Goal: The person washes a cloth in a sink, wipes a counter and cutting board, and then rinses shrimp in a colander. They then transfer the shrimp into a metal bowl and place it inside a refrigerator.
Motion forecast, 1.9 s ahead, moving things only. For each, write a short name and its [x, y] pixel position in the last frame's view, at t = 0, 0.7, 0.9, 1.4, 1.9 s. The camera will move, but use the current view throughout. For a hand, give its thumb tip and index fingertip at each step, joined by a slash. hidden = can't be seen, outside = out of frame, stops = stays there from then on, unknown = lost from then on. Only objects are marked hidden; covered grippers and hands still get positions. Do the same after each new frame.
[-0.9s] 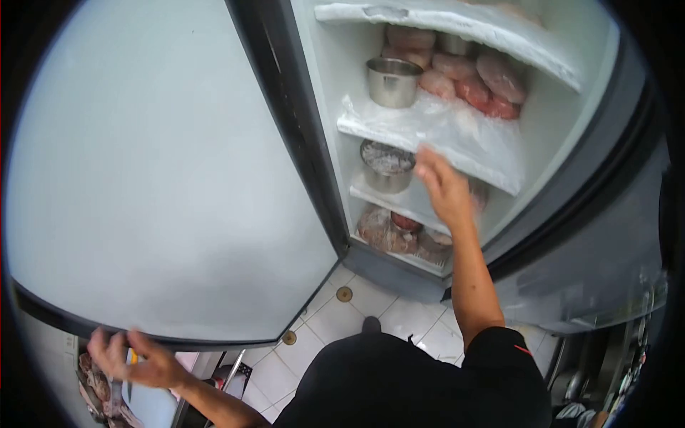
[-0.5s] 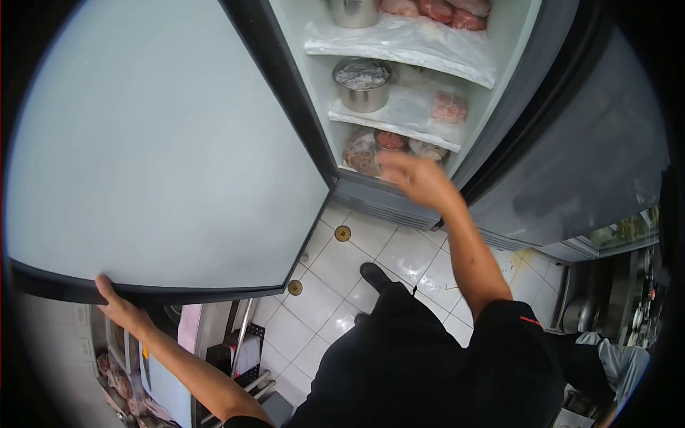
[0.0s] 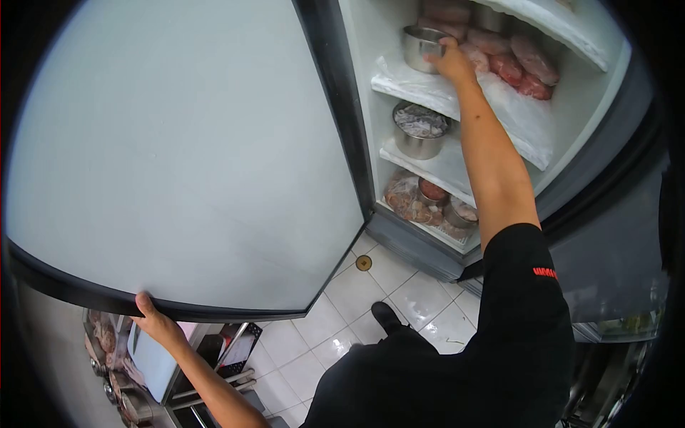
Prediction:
gray freezer door: [187, 160] [198, 182] [201, 187] [160, 371] [419, 176]
small stainless steel pot: [423, 49] [440, 170] [459, 167] outside hidden
left hand: [136, 294]/[128, 286] [149, 290]/[136, 287] [149, 281]/[129, 283] [194, 400]/[157, 353] outside
right hand: [423, 56]/[441, 39] [458, 167]/[468, 165] [467, 159]/[473, 153] [341, 358]/[336, 343] [365, 298]/[388, 266]

